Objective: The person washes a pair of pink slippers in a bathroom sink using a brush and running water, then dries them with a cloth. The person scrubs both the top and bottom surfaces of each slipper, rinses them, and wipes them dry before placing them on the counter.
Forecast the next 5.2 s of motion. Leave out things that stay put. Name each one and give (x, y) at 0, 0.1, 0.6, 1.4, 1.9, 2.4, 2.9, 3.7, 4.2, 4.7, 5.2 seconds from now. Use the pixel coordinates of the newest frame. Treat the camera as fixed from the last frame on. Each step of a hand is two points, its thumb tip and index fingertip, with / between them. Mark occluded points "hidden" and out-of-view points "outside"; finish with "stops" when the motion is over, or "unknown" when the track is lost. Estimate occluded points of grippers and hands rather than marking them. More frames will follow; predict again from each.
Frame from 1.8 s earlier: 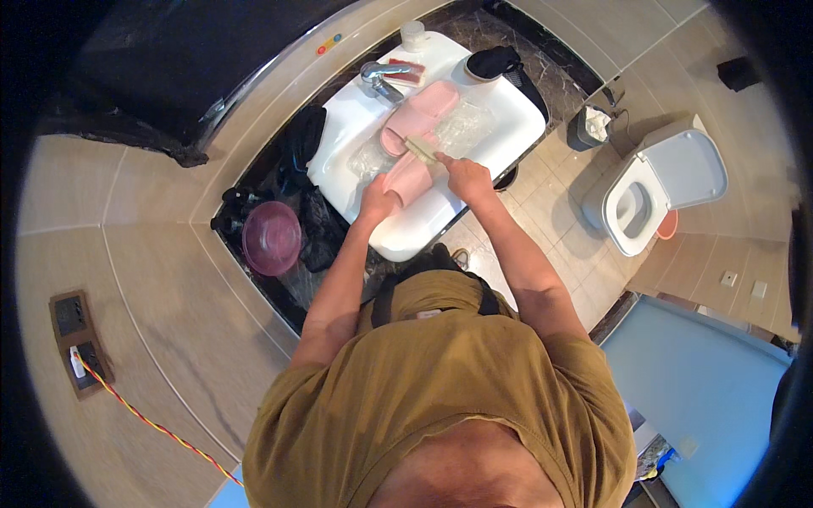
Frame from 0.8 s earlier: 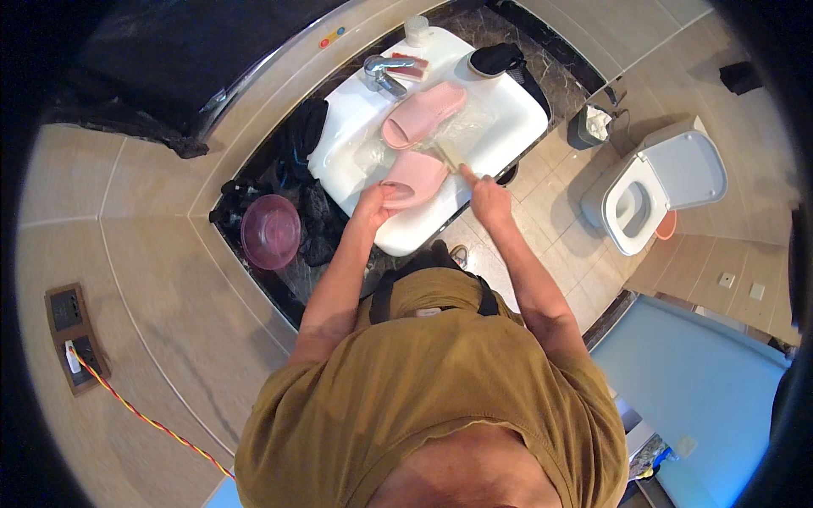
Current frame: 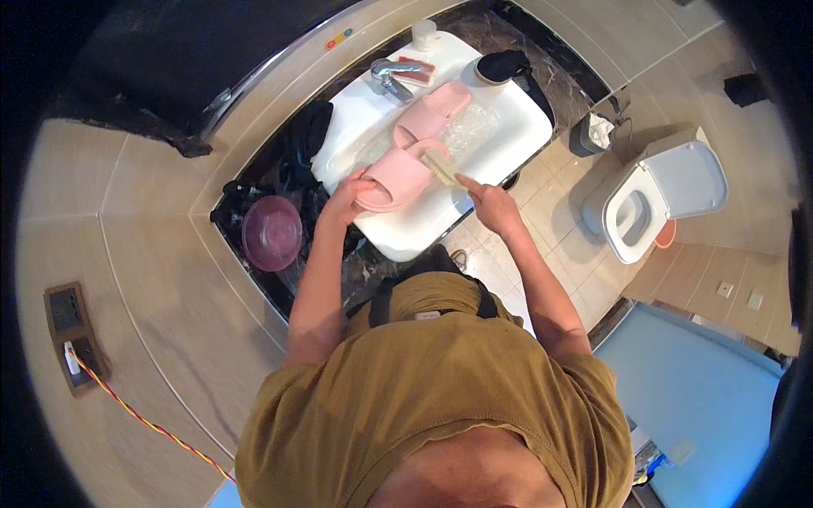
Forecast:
pink slipper: (400, 177) (399, 175) (389, 161) (364, 147) (364, 146) (396, 152) (352, 183) (337, 164) stops
pink slipper: (431, 114) (431, 114) (431, 114) (431, 114) (431, 114) (431, 114) (431, 114) (431, 114) (411, 156) (412, 175) (421, 187)
cream scrub brush: (446, 173) (443, 180) (432, 195) (425, 158) (458, 153) (438, 129) (450, 149) (434, 157) (446, 177) (449, 170) (460, 152)
left hand: (375, 181)/(378, 168) (374, 175)/(378, 162) (369, 161)/(364, 149) (315, 149)/(339, 133) (329, 140)/(334, 127) (367, 145)/(365, 132) (320, 195)/(320, 183) (308, 200)/(285, 205) (406, 198)/(394, 149) (408, 181)/(402, 178) (414, 199)/(404, 183)
right hand: (473, 194)/(461, 175) (468, 201)/(456, 181) (451, 215)/(438, 192) (466, 193)/(438, 167) (488, 188)/(471, 165) (462, 158)/(448, 136) (470, 174)/(466, 156) (460, 164)/(447, 155) (469, 185)/(452, 176) (474, 196)/(464, 178) (480, 177)/(469, 157)

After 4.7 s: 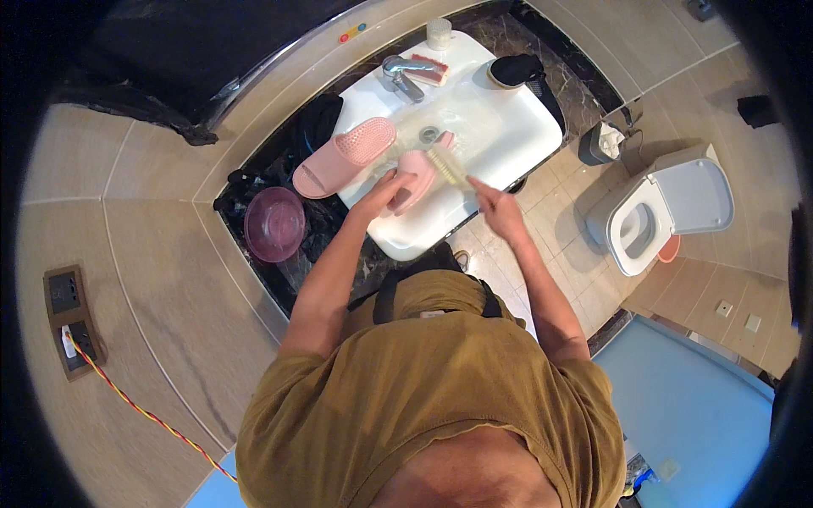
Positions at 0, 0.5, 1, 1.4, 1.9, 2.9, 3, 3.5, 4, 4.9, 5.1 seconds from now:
cream scrub brush: (456, 171) (468, 153) (465, 155) (435, 176) (430, 181) (468, 146) (457, 135) (432, 145) (436, 151) (452, 146) (448, 137)
left hand: (414, 180)/(408, 176) (418, 198)/(410, 181) (416, 196)/(403, 175) (420, 190)/(403, 173) (418, 203)/(394, 163) (402, 193)/(390, 168) (398, 191)/(390, 168) (400, 193)/(398, 178) (401, 188)/(400, 176) (397, 164)/(409, 171) (393, 166)/(407, 172)
right hand: (479, 199)/(470, 180) (487, 180)/(476, 159) (484, 176)/(473, 158) (466, 203)/(449, 180) (467, 207)/(447, 185) (481, 171)/(469, 152) (477, 164)/(464, 145) (461, 171)/(444, 151) (464, 178)/(447, 157) (478, 179)/(465, 159) (471, 168)/(460, 148)

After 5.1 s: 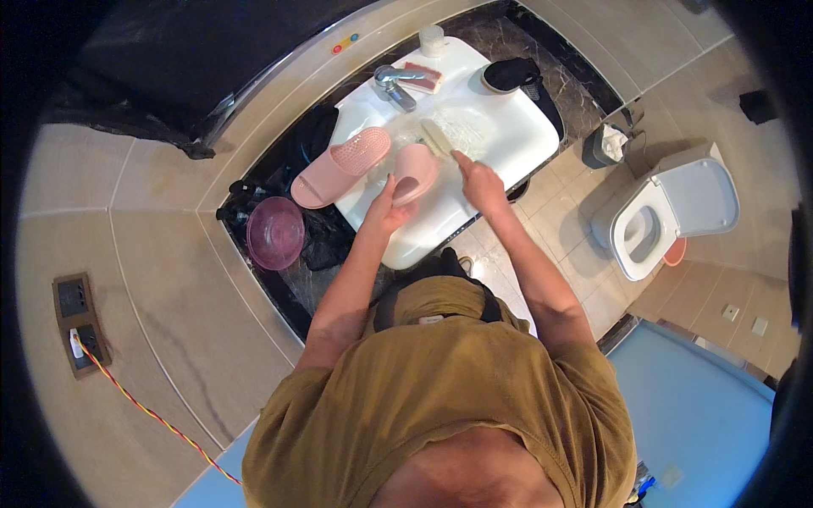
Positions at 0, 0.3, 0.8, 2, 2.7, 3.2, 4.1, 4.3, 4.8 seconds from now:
pink slipper: (413, 173) (417, 177) (429, 160) (417, 152) (423, 173) (418, 185) (409, 197) stops
cream scrub brush: (443, 145) (440, 169) (472, 167) (479, 162) (471, 142) (464, 141) (432, 137) stops
left hand: (391, 175)/(405, 180) (398, 178)/(412, 182) (445, 173)/(457, 175) (422, 186)/(412, 150) (418, 204)/(413, 176) (410, 221)/(402, 191) (401, 236)/(392, 203) stops
right hand: (468, 175)/(456, 155) (469, 196)/(459, 179) (489, 196)/(484, 179) (498, 192)/(488, 171) (495, 176)/(482, 155) (490, 167)/(477, 151) (438, 156)/(432, 148) (437, 153)/(434, 152) (445, 110)/(439, 84)

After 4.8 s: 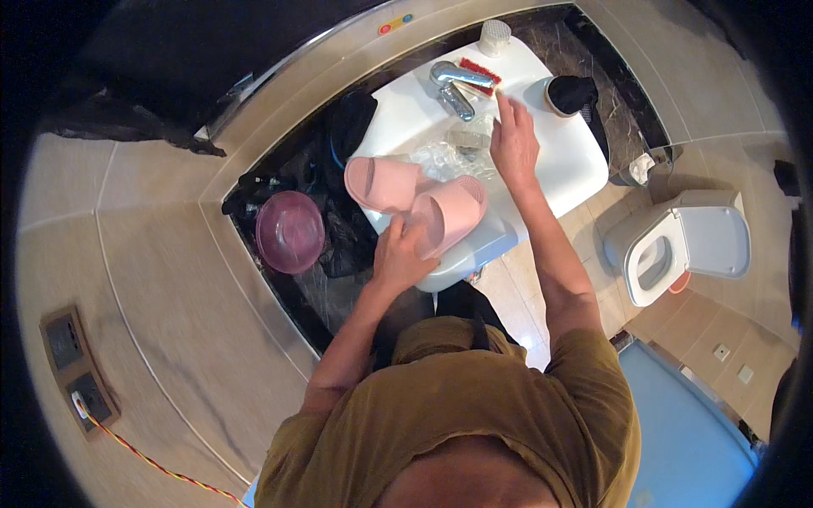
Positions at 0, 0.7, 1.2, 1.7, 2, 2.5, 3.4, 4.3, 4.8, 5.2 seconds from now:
pink slipper: (446, 216) (446, 213) (448, 206) (465, 235) (441, 237) (415, 214) (436, 365) (496, 448) (477, 455) (450, 472)
purple and grey cloth: hidden hidden hidden hidden hidden hidden hidden hidden (411, 466) (404, 505)
left hand: (431, 261)/(425, 223) (436, 258)/(424, 216) (447, 256)/(426, 215) (462, 256)/(445, 232) (449, 265)/(442, 244) (432, 252)/(407, 235) (467, 371)/(444, 371) (511, 440)/(502, 441) (494, 448)/(484, 448) (473, 462)/(456, 465)
right hand: (501, 123)/(500, 94) (489, 122)/(479, 80) (487, 189)/(504, 171) (494, 216)/(479, 199) (461, 209)/(446, 196) (424, 167)/(417, 164) (395, 347)/(398, 349) (417, 477)/(411, 476) (384, 484)/(392, 484) outside

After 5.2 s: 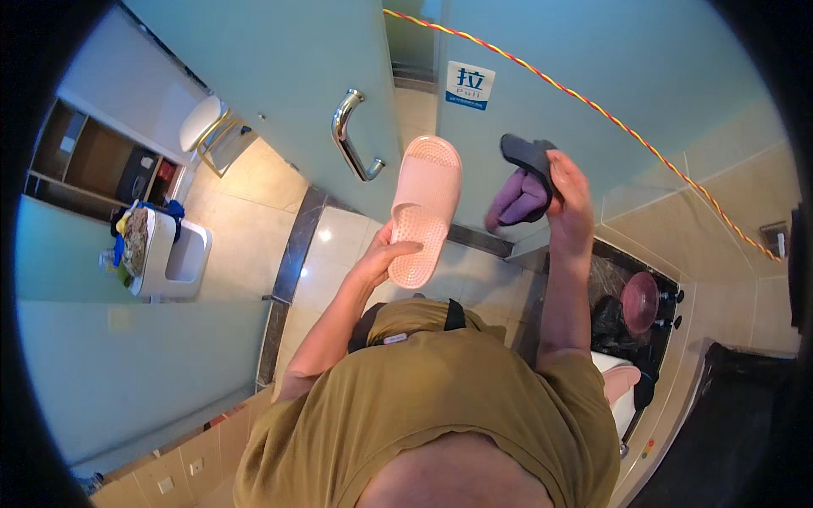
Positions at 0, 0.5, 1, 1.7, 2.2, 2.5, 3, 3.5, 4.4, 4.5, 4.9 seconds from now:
pink slipper: (424, 210) (412, 244) (396, 232) (427, 122) (438, 136) (386, 119) (340, 182) (410, 233) (477, 313) (482, 312) (444, 232)
purple and grey cloth: (523, 184) (444, 173) (444, 164) (438, 202) (459, 218) (383, 231) (404, 311) (446, 313) (553, 303) (562, 310) (478, 310)
left hand: (419, 247)/(419, 218) (421, 251)/(424, 199) (411, 240)/(414, 188) (357, 152)/(420, 148) (390, 194)/(410, 137) (329, 157)/(377, 136) (316, 237)/(356, 188) (396, 294)/(399, 234) (450, 359)/(451, 298) (454, 354)/(454, 297) (390, 277)/(442, 255)
right hand: (554, 166)/(536, 158) (439, 191)/(442, 144) (409, 227)/(452, 162) (406, 255)/(402, 220) (426, 211)/(462, 168) (365, 262)/(363, 239) (367, 318)/(391, 276) (415, 340)/(447, 294) (569, 250)/(556, 253) (592, 261)/(572, 268) (427, 335)/(437, 310)

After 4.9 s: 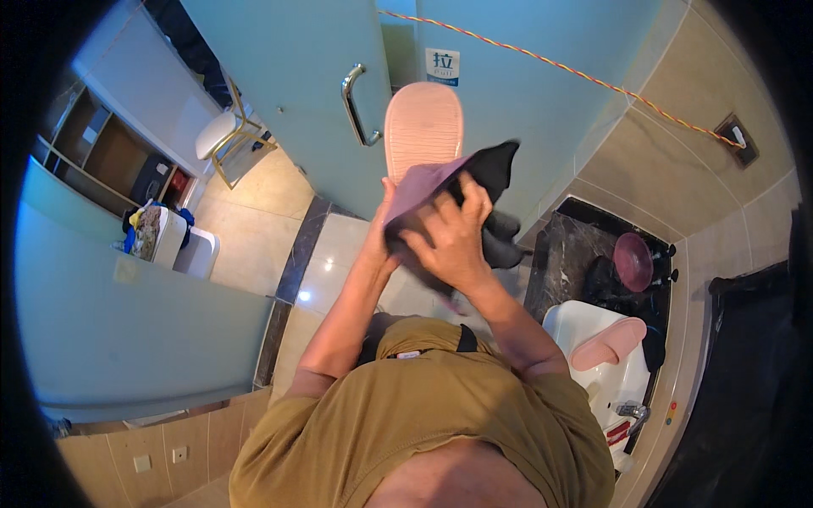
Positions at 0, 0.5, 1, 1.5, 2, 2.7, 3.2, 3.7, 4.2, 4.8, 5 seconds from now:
pink slipper: (423, 146) (449, 138) (383, 164) (393, 168) (372, 153) (444, 206) (498, 205) (554, 225) (588, 301) (578, 448) (557, 478)
purple and grey cloth: (455, 197) (459, 213) (421, 205) (423, 225) (413, 222) (477, 178) (541, 229) (585, 260) (591, 345) hidden hidden
left hand: (380, 178)/(425, 174) (415, 188)/(428, 175) (377, 174)/(393, 165) (368, 170)/(402, 159) (332, 153)/(390, 133) (430, 195)/(453, 193) (471, 172)/(493, 177) (551, 175)/(566, 210) (609, 262)/(606, 297) (614, 429)/(594, 447) (590, 469)/(566, 479)
right hand: (413, 228)/(419, 197) (457, 184)/(469, 160) (409, 229)/(410, 198) (426, 232)/(412, 215) (409, 248)/(396, 220) (472, 216)/(473, 186) (532, 235)/(528, 221) (579, 259)/(587, 247) (586, 340)/(591, 336) (534, 498)/(543, 482) (515, 486)/(525, 490)

